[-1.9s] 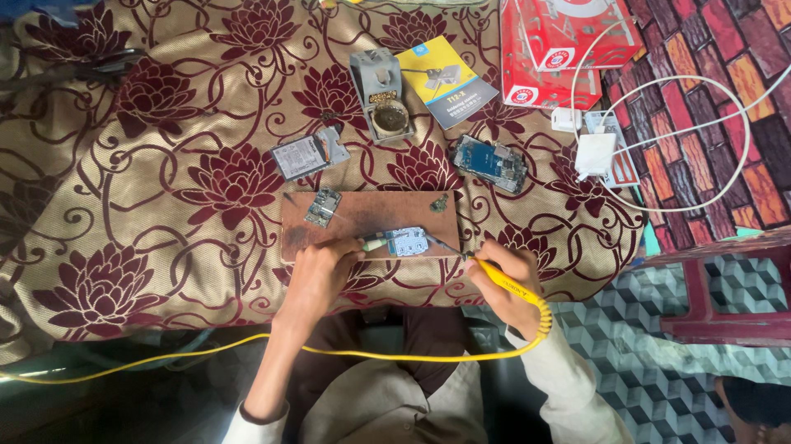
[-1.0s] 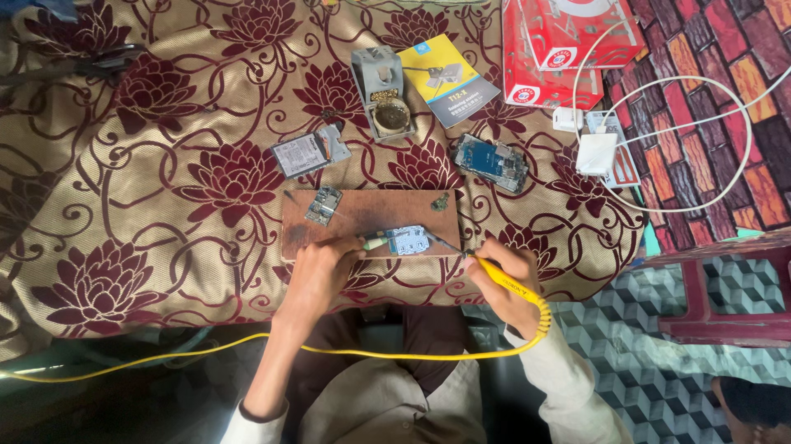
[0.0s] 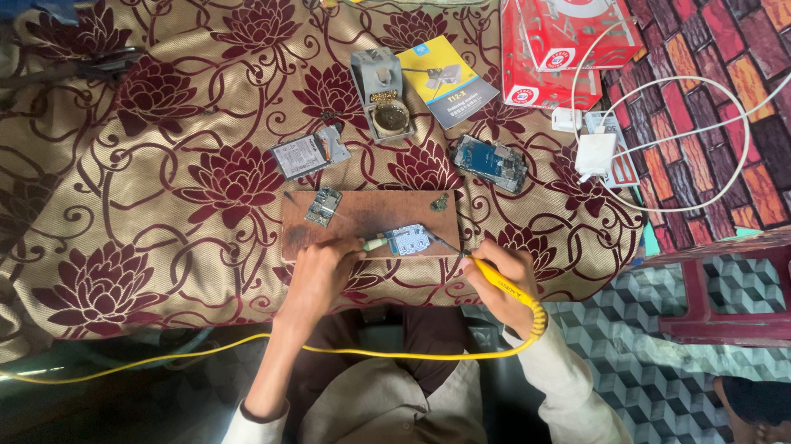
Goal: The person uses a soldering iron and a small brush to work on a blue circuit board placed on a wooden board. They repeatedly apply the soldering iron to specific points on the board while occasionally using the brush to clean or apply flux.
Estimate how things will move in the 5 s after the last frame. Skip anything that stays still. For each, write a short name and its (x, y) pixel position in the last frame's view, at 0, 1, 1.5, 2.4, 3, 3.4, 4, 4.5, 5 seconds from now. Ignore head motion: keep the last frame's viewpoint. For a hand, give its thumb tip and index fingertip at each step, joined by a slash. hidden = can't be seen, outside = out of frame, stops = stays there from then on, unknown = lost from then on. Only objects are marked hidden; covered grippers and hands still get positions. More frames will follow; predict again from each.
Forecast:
yellow soldering iron: (488, 273) (489, 274) (487, 274) (488, 275) (489, 274) (488, 273) (481, 284) (458, 287) (459, 291)
right hand: (465, 261)/(478, 269) (465, 261)/(479, 269) (464, 261)/(477, 269) (464, 262)/(478, 270) (465, 261)/(478, 270) (465, 262)/(477, 268) (457, 272)/(467, 277) (436, 277)/(445, 278) (436, 280)/(446, 283)

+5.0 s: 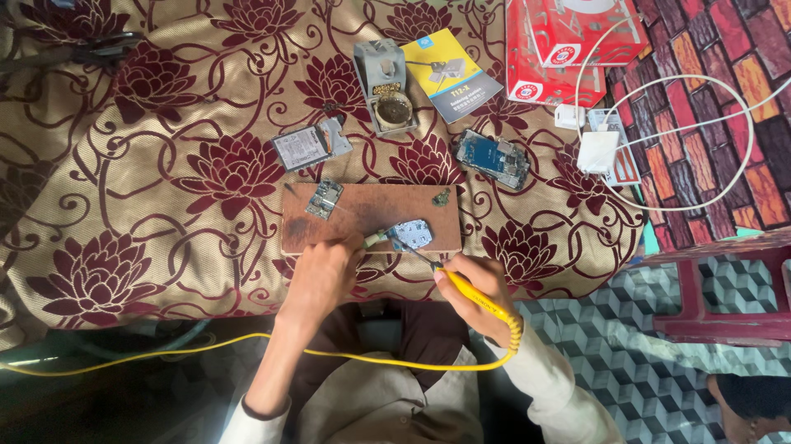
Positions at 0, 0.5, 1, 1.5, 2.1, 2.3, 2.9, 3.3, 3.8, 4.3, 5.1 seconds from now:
yellow soldering iron: (461, 285) (459, 282) (458, 278) (459, 283) (497, 239) (475, 147) (441, 120) (487, 162) (496, 243) (506, 281) (509, 281)
right hand: (438, 275)/(448, 278) (436, 272)/(446, 275) (436, 269)/(448, 273) (437, 276)/(449, 281) (470, 227)/(481, 238) (450, 136)/(461, 147) (420, 107)/(434, 114) (461, 144)/(469, 152) (472, 233)/(478, 244) (489, 272)/(496, 279) (493, 274)/(499, 278)

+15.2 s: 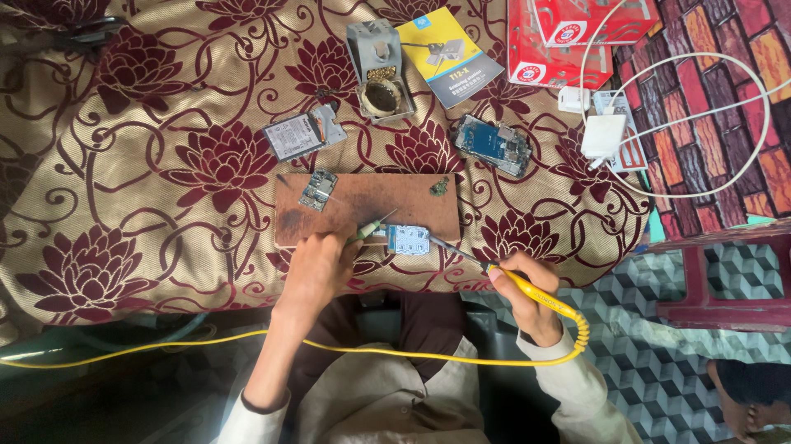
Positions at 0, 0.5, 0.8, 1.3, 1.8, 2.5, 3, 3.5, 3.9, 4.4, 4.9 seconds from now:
yellow soldering iron: (512, 277) (513, 275) (514, 275) (513, 274) (513, 273) (513, 274) (513, 274) (514, 274) (514, 275) (511, 276) (493, 287)
right hand: (491, 276)/(495, 276) (491, 276)/(494, 275) (491, 276)/(496, 273) (491, 275)/(497, 276) (490, 274)/(496, 272) (491, 275)/(496, 276) (494, 273)/(498, 277) (495, 273)/(498, 277) (493, 274)/(498, 277) (491, 273)/(494, 274) (476, 282)/(485, 283)

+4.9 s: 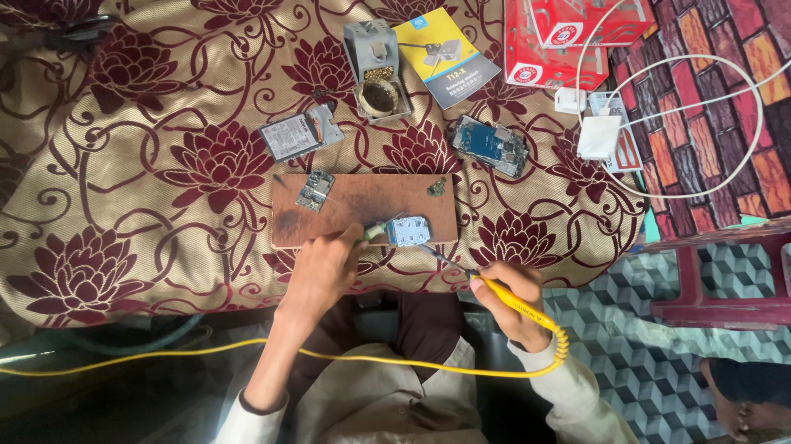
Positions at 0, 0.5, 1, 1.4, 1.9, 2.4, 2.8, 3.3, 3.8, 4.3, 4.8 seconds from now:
yellow soldering iron: (492, 286) (493, 282) (498, 283) (500, 281) (506, 277) (491, 263) (490, 259) (495, 259) (500, 257) (501, 257) (506, 253)
thin tool with pale green handle: (373, 231) (374, 229) (380, 212) (384, 214) (379, 210) (378, 227) (377, 229) (378, 229) (381, 231) (391, 230) (396, 231)
left hand: (362, 244)/(357, 237) (360, 242)/(355, 236) (382, 227)/(361, 226) (370, 231)/(366, 221) (367, 228)/(360, 210) (373, 242)/(362, 214) (368, 245)/(364, 218) (360, 247)/(370, 223) (350, 255)/(373, 225) (361, 254)/(388, 223) (364, 261)/(390, 225)
right hand: (475, 281)/(483, 282) (475, 280)/(480, 283) (480, 279)/(487, 282) (482, 280)/(486, 283) (487, 274)/(490, 277) (471, 256)/(482, 259) (470, 251)/(481, 256) (475, 253)/(487, 256) (478, 252)/(488, 259) (478, 252)/(488, 257) (484, 247)/(493, 254)

